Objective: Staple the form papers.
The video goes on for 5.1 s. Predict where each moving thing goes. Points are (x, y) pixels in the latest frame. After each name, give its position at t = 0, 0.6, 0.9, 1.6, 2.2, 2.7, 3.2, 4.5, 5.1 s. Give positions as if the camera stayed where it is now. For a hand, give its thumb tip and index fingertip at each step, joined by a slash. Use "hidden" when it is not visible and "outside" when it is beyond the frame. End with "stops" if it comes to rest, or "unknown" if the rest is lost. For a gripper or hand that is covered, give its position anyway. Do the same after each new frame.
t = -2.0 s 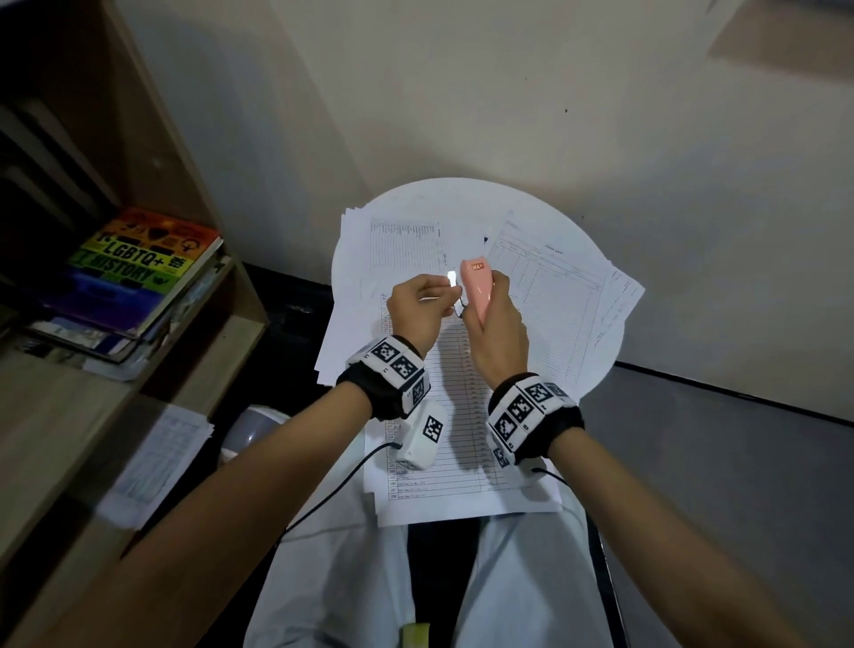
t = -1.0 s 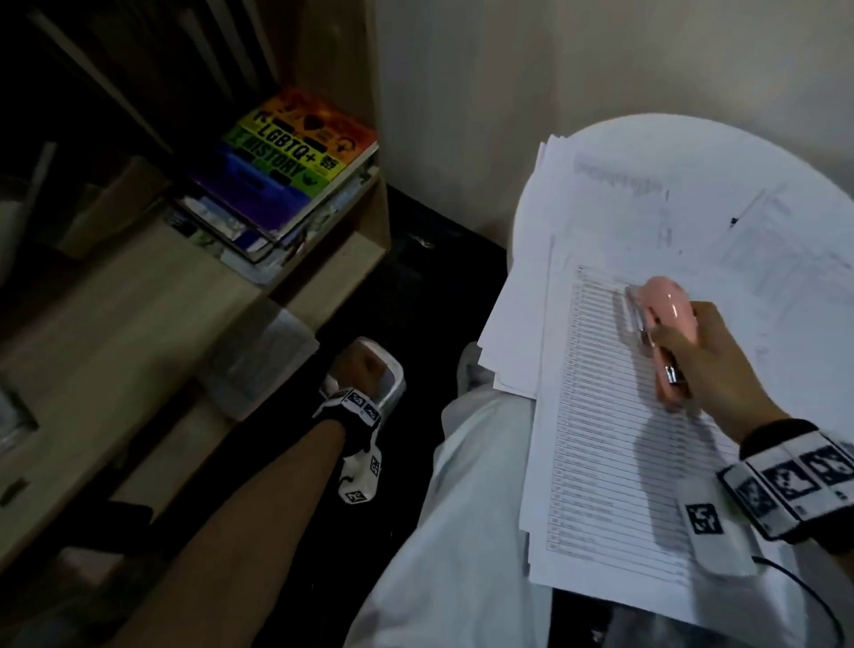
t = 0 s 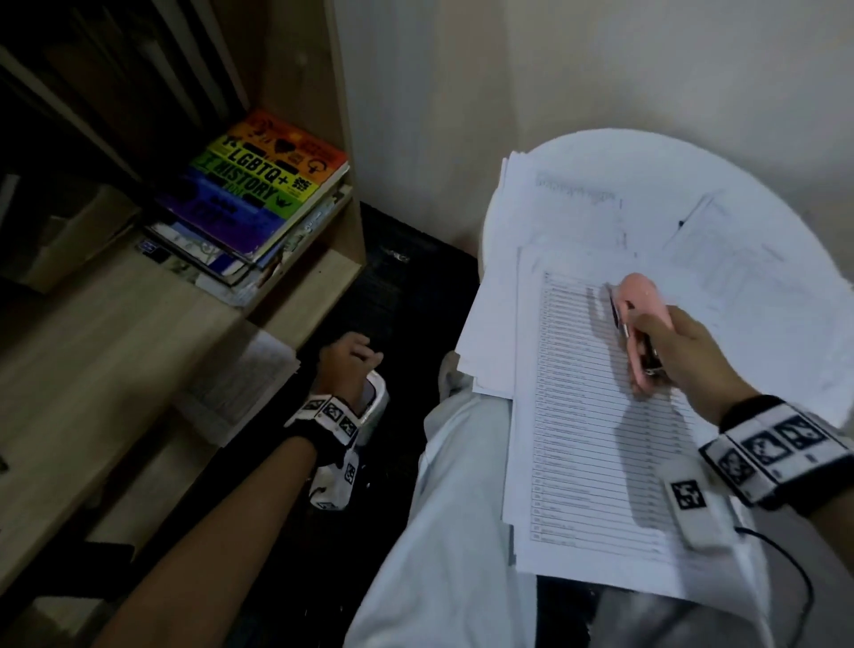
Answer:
pink stapler: (640, 327) (742, 388) (733, 388) (712, 366) (852, 344) outside outside outside outside
stack of printed form papers with itemized table: (607, 421) (589, 412) (586, 417) (607, 412) (650, 343) (830, 218) outside (832, 186) (836, 215)
grey swing lid of small trash bin: (361, 418) outside stops
left hand: (381, 355)/(373, 348) (560, 350)/(518, 303) (562, 328)/(569, 292) (585, 349)/(519, 301) (624, 262)/(629, 250) (729, 142)/(737, 73) (787, 42)/(791, 47) outside/(847, 11) outside
right hand: (631, 310)/(639, 329) (695, 413)/(713, 417) (697, 411)/(712, 409) (691, 402)/(721, 388) (766, 368)/(797, 366) outside outside outside outside

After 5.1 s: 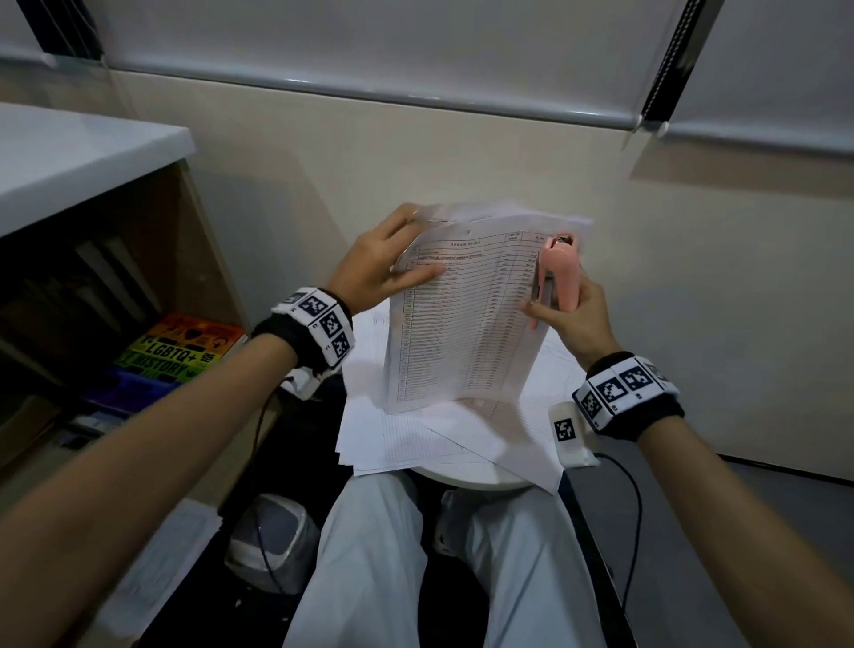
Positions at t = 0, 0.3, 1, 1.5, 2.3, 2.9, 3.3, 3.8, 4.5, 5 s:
pink stapler: (559, 274) (559, 275) (564, 256) (564, 284) (577, 260) (571, 258) (559, 248) (563, 266) (602, 250) (604, 259)
stack of printed form papers with itemized table: (470, 310) (470, 313) (470, 290) (467, 327) (470, 291) (467, 294) (458, 297) (466, 302) (465, 304) (465, 312)
left hand: (442, 261)/(441, 223) (440, 245)/(414, 254) (415, 210)/(405, 234) (401, 275)/(423, 278) (420, 255)/(403, 246) (415, 226)/(409, 231) (406, 235)/(389, 236) (415, 251)/(418, 224) (411, 261)/(412, 225) (409, 263)/(405, 255)
right hand: (519, 305)/(538, 269) (520, 307)/(539, 267) (516, 286)/(529, 268) (524, 312)/(537, 304) (521, 291)/(539, 273) (522, 290)/(534, 269) (512, 283)/(533, 261) (516, 295)/(526, 276) (544, 277)/(563, 230) (550, 292)/(552, 255)

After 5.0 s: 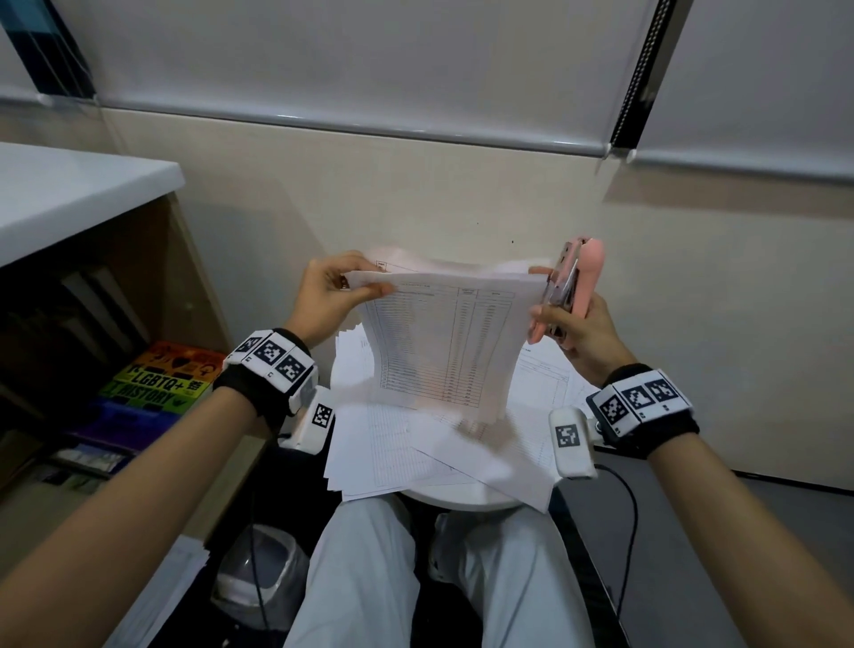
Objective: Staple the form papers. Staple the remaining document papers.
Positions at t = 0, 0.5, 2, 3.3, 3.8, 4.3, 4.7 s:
pink stapler: (576, 281) (575, 280) (560, 250) (504, 303) (509, 321) (591, 189) (460, 193)
stack of printed form papers with itemized table: (447, 334) (449, 341) (444, 334) (352, 387) (419, 385) (449, 353) (446, 349)
left hand: (391, 288)/(388, 281) (400, 293)/(401, 282) (397, 286)/(427, 248) (305, 293)/(291, 267) (370, 284)/(368, 274) (394, 267)/(387, 284) (408, 266)/(398, 287)
right hand: (528, 312)/(528, 277) (532, 310)/(534, 279) (515, 285)/(518, 265) (484, 327)/(492, 316) (473, 359)/(470, 329) (528, 188)/(559, 173) (441, 144)/(435, 176)

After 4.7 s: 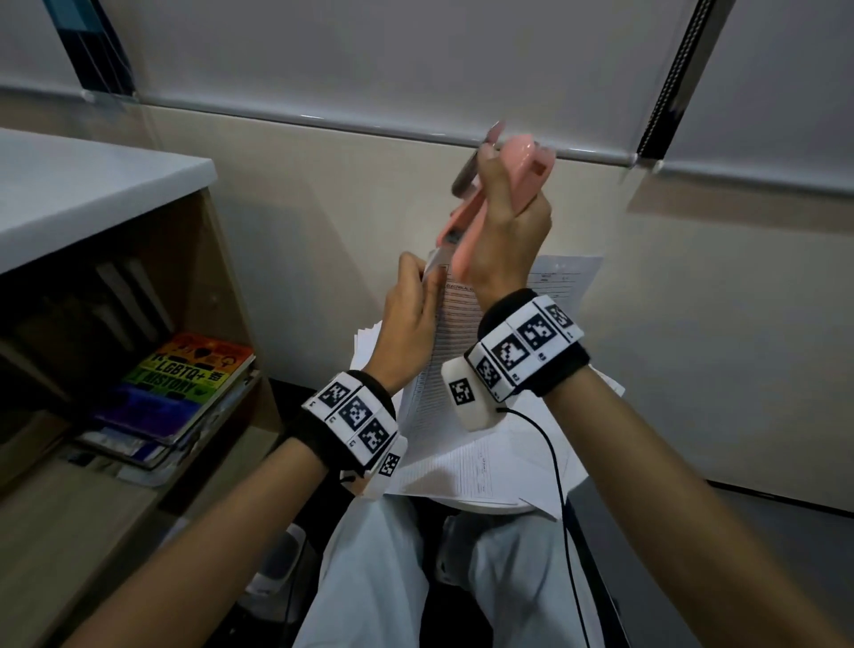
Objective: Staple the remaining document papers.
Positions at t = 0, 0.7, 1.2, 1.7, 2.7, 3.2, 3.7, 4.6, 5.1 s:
pink stapler: (496, 198) (551, 207) (597, 405) (696, 479) (577, 402) (559, 406) (471, 424) (489, 393) (485, 382)
stack of printed form papers with itemized table: (474, 350) (463, 370) (511, 418) (629, 487) (525, 417) (542, 401) stops
stack of document papers with fine grid: (394, 455) (394, 455) (394, 455) (450, 411) (396, 363) (449, 480) (445, 492) stops
left hand: (439, 267)/(430, 287) (455, 310)/(424, 289) (442, 321)/(428, 314) (446, 418)/(387, 396) (357, 348)/(361, 330) (397, 450)/(385, 423) (420, 430)/(422, 402) (429, 456)/(460, 396) (424, 457)/(469, 396)
right hand: (481, 150)/(473, 181) (541, 158)/(529, 175) (579, 373)/(572, 385) (681, 455)/(681, 467) (564, 376)/(570, 392) (537, 397)/(539, 396) (460, 413)/(477, 410) (483, 402)/(505, 388) (477, 384)/(497, 376)

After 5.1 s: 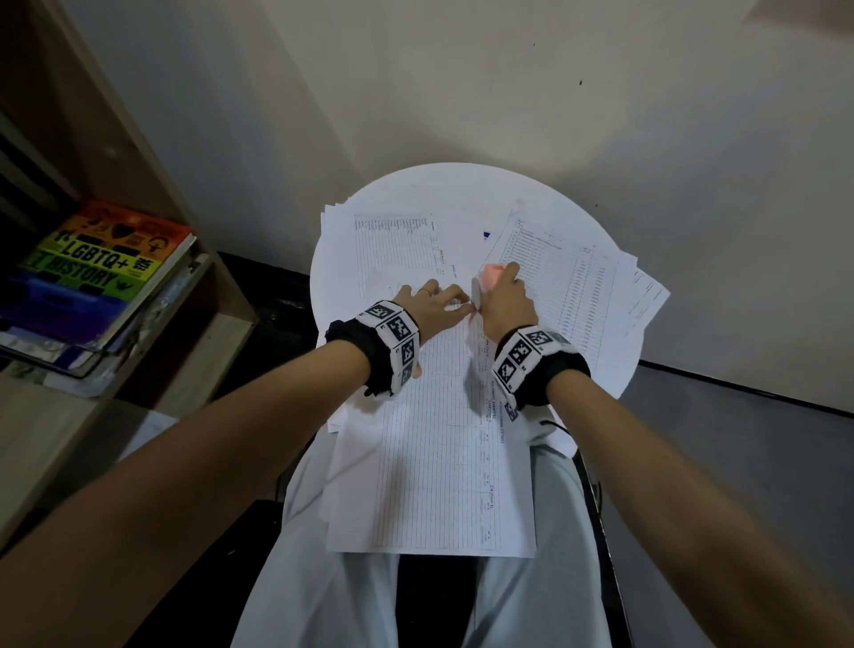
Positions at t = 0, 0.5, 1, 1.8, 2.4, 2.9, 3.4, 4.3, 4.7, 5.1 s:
pink stapler: (491, 285) (450, 306) (445, 291) (443, 263) (435, 284) (433, 330) (455, 340) (467, 332) (538, 371) (523, 370)
grey swing lid of small trash bin: (217, 473) (217, 473) (217, 473) (217, 473) (217, 473) (223, 456) (227, 445) (218, 455) (214, 460) (214, 460)
left hand: (408, 378)/(469, 302) (421, 369)/(422, 300) (422, 373)/(419, 311) (416, 363)/(423, 298) (411, 291)/(405, 277) (269, 326)/(272, 331) (245, 446)/(241, 440) (241, 390)/(235, 381) (386, 361)/(348, 326) (387, 356)/(380, 336)
right hand: (480, 288)/(507, 276) (444, 312)/(464, 292) (432, 308)/(463, 282) (435, 266)/(456, 254) (426, 296)/(443, 266) (425, 320)/(441, 301) (446, 324)/(459, 311) (454, 317)/(474, 307) (512, 389)/(526, 389) (499, 387)/(512, 378)

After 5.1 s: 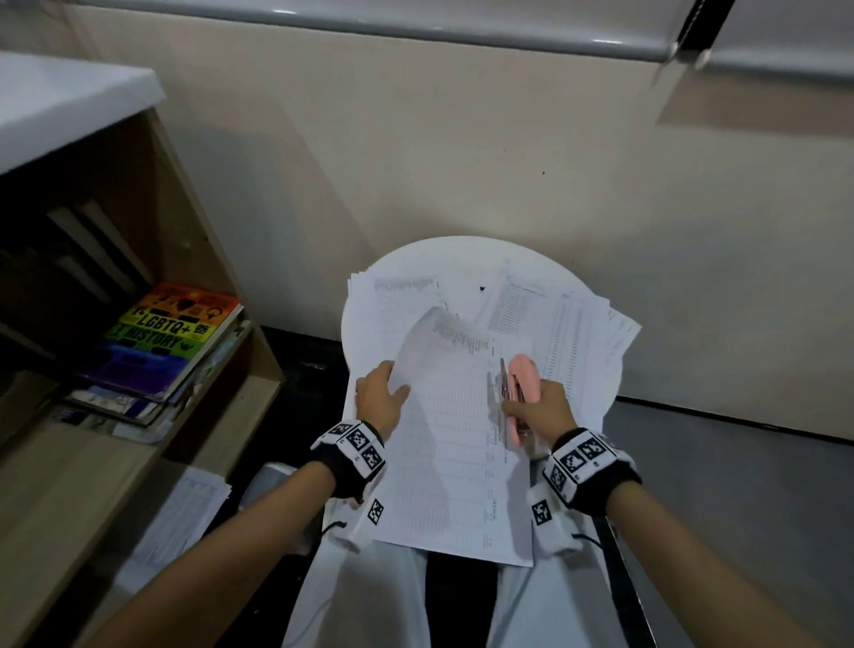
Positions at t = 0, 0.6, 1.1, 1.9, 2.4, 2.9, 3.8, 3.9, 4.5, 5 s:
pink stapler: (520, 391) (539, 365) (576, 301) (678, 114) (467, 109) (486, 107) (614, 334) (606, 336) (546, 366) (532, 378)
stack of document papers with fine grid: (451, 438) (457, 387) (484, 310) (481, 303) (497, 335) (457, 325) (523, 373) (521, 368) (513, 353) (513, 353)
left hand: (407, 386)/(400, 372) (425, 337)/(429, 339) (408, 255)/(370, 211) (403, 223)/(416, 246) (403, 227)/(413, 257) (450, 271)/(428, 251) (406, 326)/(383, 306) (395, 352)/(360, 342) (405, 352)/(352, 330) (402, 353)/(363, 327)
right hand: (502, 407)/(513, 399) (517, 382)/(522, 371) (529, 330)/(553, 278) (610, 98)/(643, 67) (421, 117)/(431, 100) (438, 112)/(451, 83) (591, 337)/(597, 334) (586, 343)/(595, 343) (528, 371)/(531, 369) (517, 376)/(519, 380)

